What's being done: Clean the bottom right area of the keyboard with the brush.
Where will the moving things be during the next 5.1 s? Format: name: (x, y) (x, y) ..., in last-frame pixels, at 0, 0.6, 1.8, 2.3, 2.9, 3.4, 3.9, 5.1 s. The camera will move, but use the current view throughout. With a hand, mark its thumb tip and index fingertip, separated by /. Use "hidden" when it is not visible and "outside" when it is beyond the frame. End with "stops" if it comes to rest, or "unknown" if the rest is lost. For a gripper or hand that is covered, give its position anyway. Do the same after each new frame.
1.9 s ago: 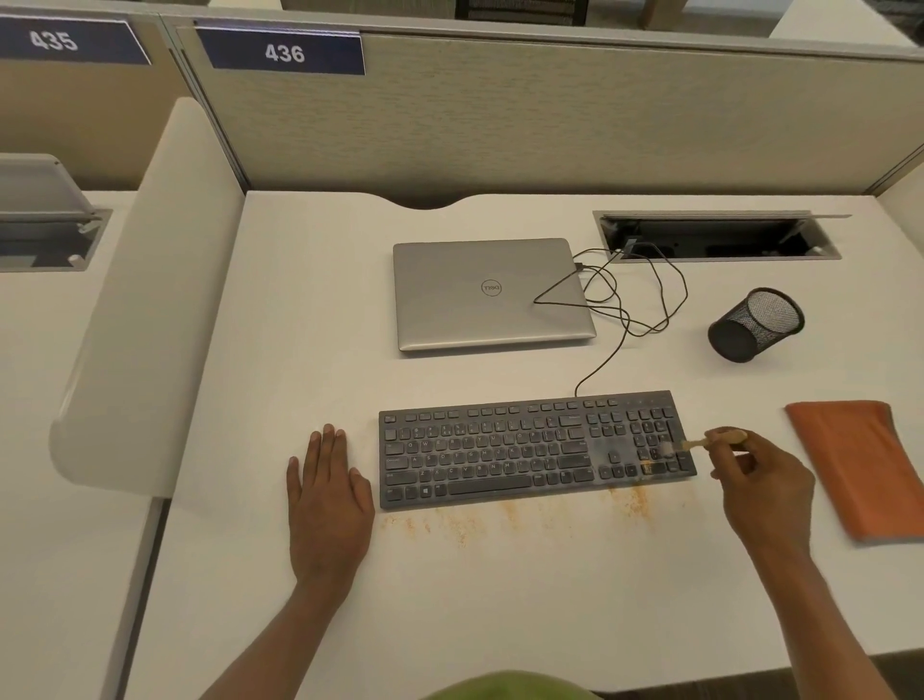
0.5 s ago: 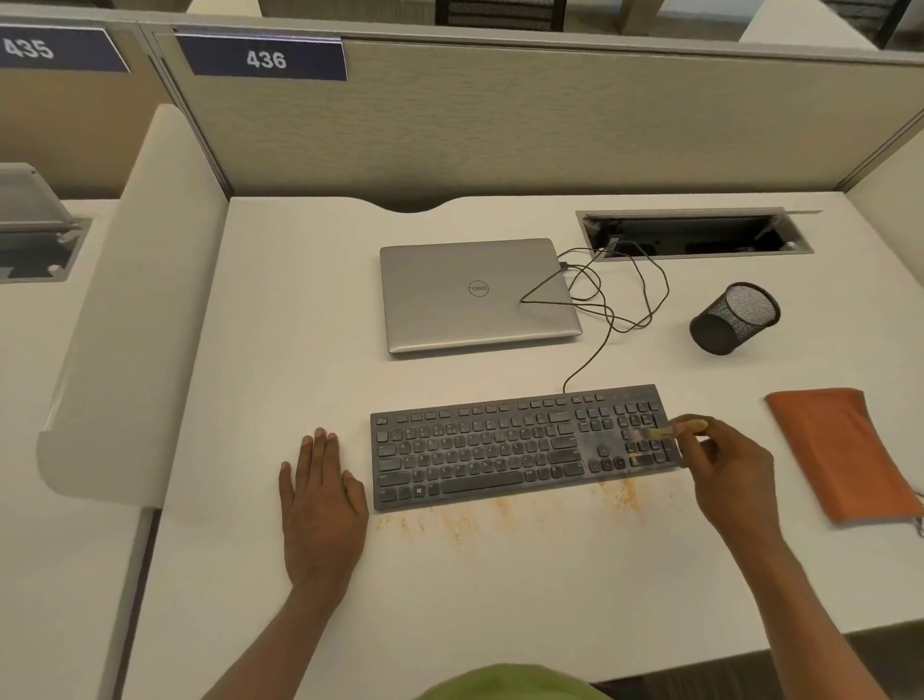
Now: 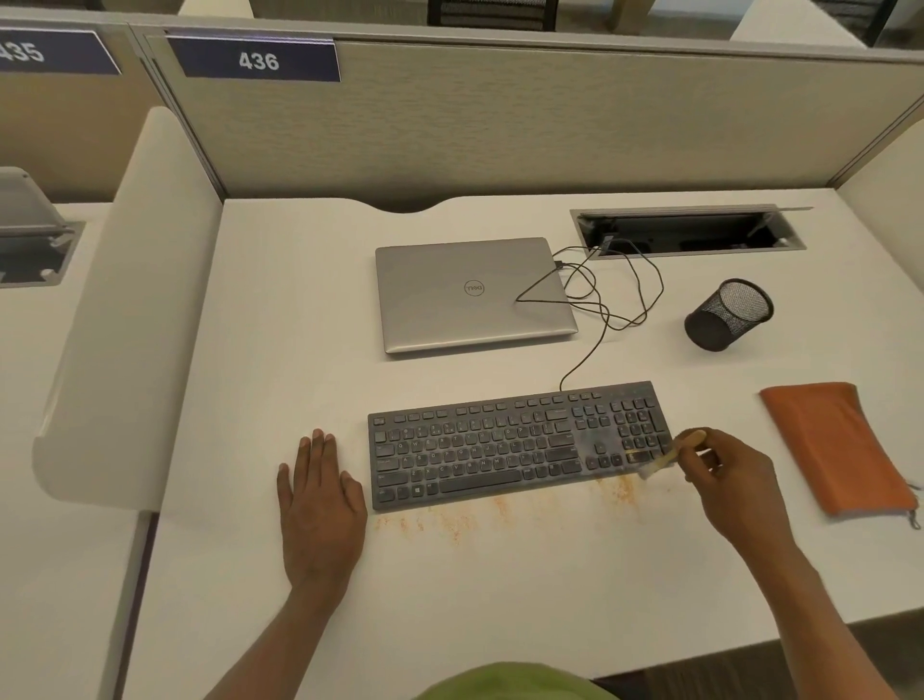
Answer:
small wooden-handled brush: (671, 453) (665, 436) (682, 440) (674, 444) (696, 428) (699, 440) (690, 441) (661, 462)
right hand: (683, 445)/(674, 446) (690, 438)/(675, 434) (701, 444)/(692, 438) (694, 441)/(681, 438) (712, 430)/(703, 426) (716, 441)/(705, 436) (708, 442)/(695, 435) (676, 464)/(664, 456)

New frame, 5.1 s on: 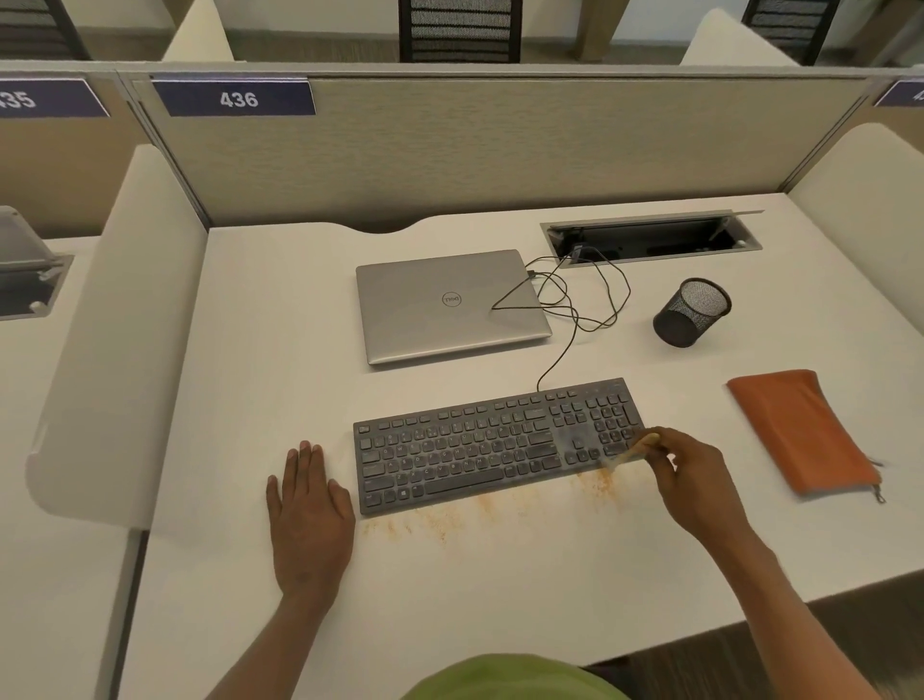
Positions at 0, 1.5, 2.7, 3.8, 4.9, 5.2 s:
small wooden-handled brush: (632, 450) (667, 446) (642, 423) (632, 383) (618, 397) (620, 421)
right hand: (646, 451)/(635, 444) (684, 444)/(675, 442) (653, 425)/(641, 425) (650, 379)/(640, 382) (635, 391)/(623, 403) (626, 413)/(621, 427)

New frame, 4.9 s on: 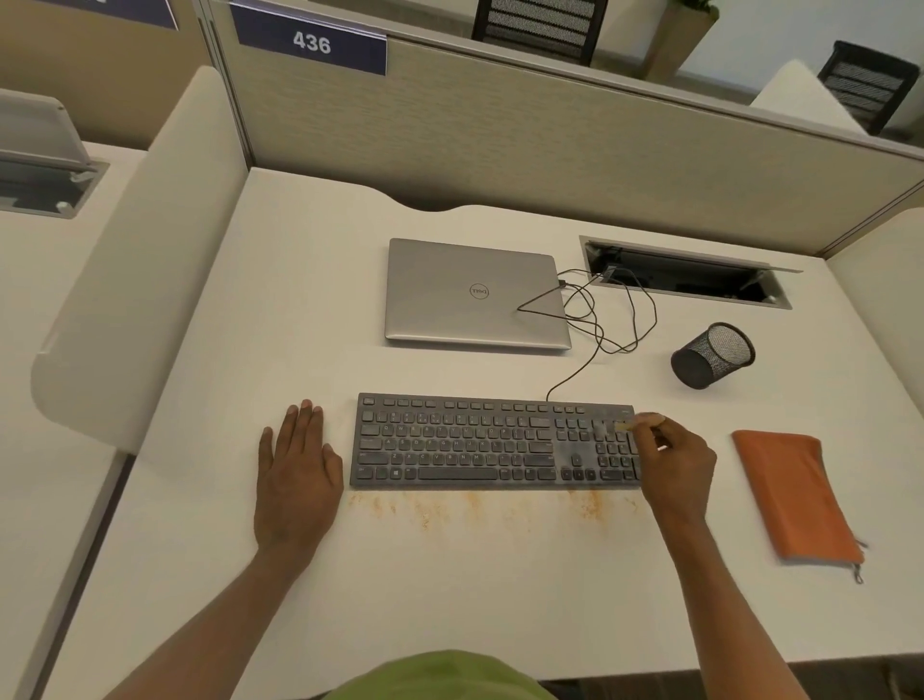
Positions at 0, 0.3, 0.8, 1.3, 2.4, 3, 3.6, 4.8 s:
small wooden-handled brush: (630, 424) (625, 449) (653, 407) (556, 393) (406, 479) (592, 460) (640, 478) (703, 476)
right hand: (647, 422)/(633, 431) (633, 442)/(625, 455) (670, 404)/(660, 404) (562, 388)/(556, 399) (406, 463)/(407, 478) (605, 455)/(593, 462) (648, 477)/(638, 477) (705, 491)/(710, 482)

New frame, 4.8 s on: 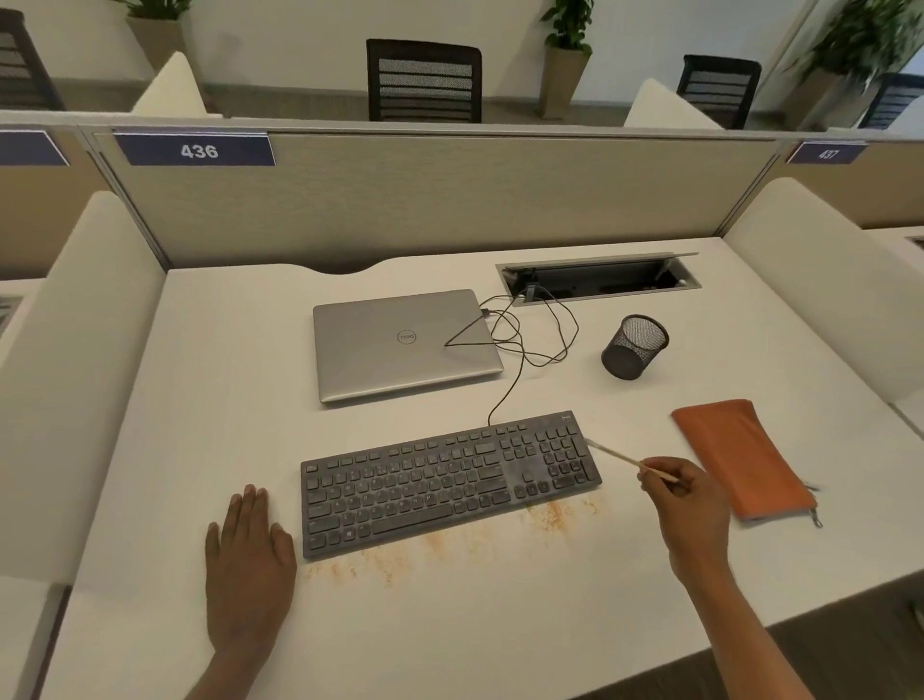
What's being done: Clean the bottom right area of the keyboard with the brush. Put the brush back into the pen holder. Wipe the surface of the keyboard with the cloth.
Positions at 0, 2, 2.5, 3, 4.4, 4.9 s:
small wooden-handled brush: (631, 460) hidden (629, 434) stops
orange cloth: (742, 458) (742, 458) (746, 452) (750, 455) (617, 442) (571, 454)

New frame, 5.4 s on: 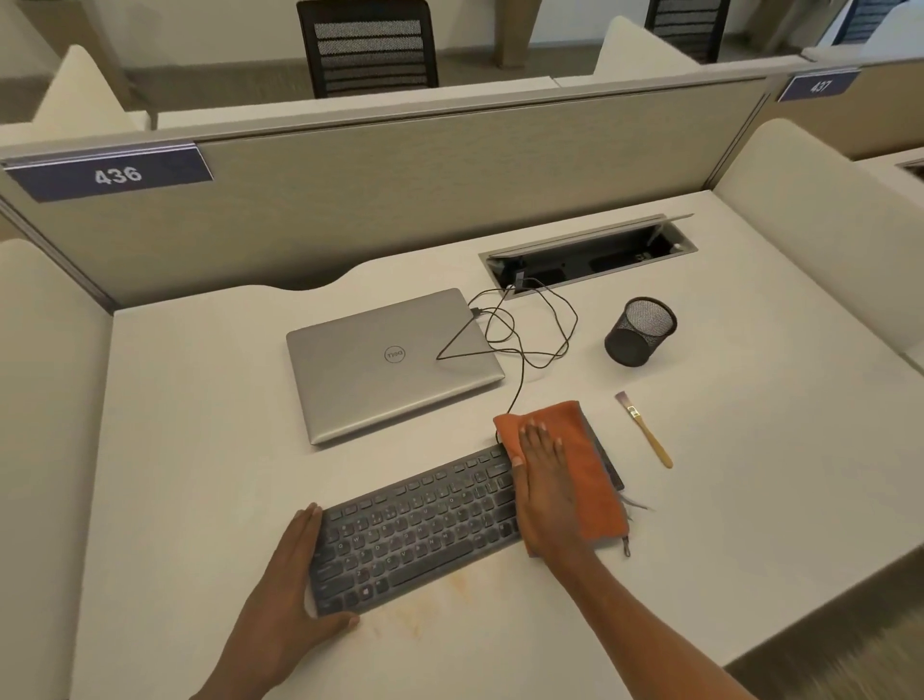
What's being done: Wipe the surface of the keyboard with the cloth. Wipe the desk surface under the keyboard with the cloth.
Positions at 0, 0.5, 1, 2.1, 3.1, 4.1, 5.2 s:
orange cloth: (564, 475) (498, 502) (418, 526) (397, 550) (549, 472) (692, 457) (731, 565)
dark grey wired keyboard: (465, 512) (467, 510) (473, 505) (472, 504) (462, 510) (481, 500) (444, 509)
left hand: (360, 623)/(318, 510) (363, 617)/(311, 507) (366, 614)/(307, 505) (358, 619)/(289, 506) (359, 621)/(290, 504) (424, 589)/(350, 484) (473, 559)/(446, 450)
right hand: (517, 454)/(528, 422) (462, 486)/(475, 448) (379, 517)/(392, 478) (381, 600)/(358, 553) (521, 495)/(508, 455) (697, 421)/(668, 425) (683, 531)/(676, 509)

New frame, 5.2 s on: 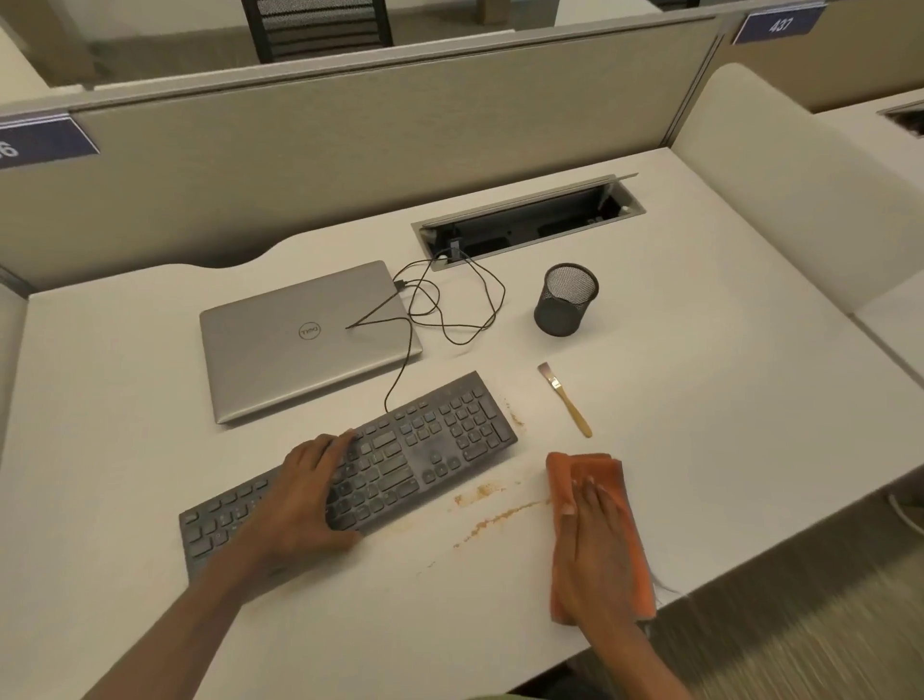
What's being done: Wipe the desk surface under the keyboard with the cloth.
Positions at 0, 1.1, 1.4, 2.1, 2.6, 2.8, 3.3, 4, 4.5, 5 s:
orange cloth: (596, 537) (525, 454) (507, 405) (489, 480) (420, 536) (384, 543) (244, 560) (173, 656) outside (473, 633)
dark grey wired keyboard: (354, 485) (272, 473) (258, 475) (252, 473) (234, 384) (218, 373) (182, 363) (163, 412) (184, 431) (239, 432)
left hand: (364, 534)/(345, 427) (277, 540)/(245, 429) (268, 544)/(230, 432) (246, 552)/(217, 427) (211, 466)/(200, 336) (190, 452)/(187, 324) (139, 444)/(145, 311) (134, 496)/(122, 362) (164, 512)/(147, 379) (228, 509)/(210, 382)
right hand: (575, 503)/(581, 481) (506, 436)/(524, 408) (481, 394)/(488, 369) (476, 478)/(455, 446) (399, 527)/(406, 480) (357, 537)/(369, 486) (202, 555)/(235, 500) (132, 695)/(99, 691) outside (470, 652)/(439, 678)

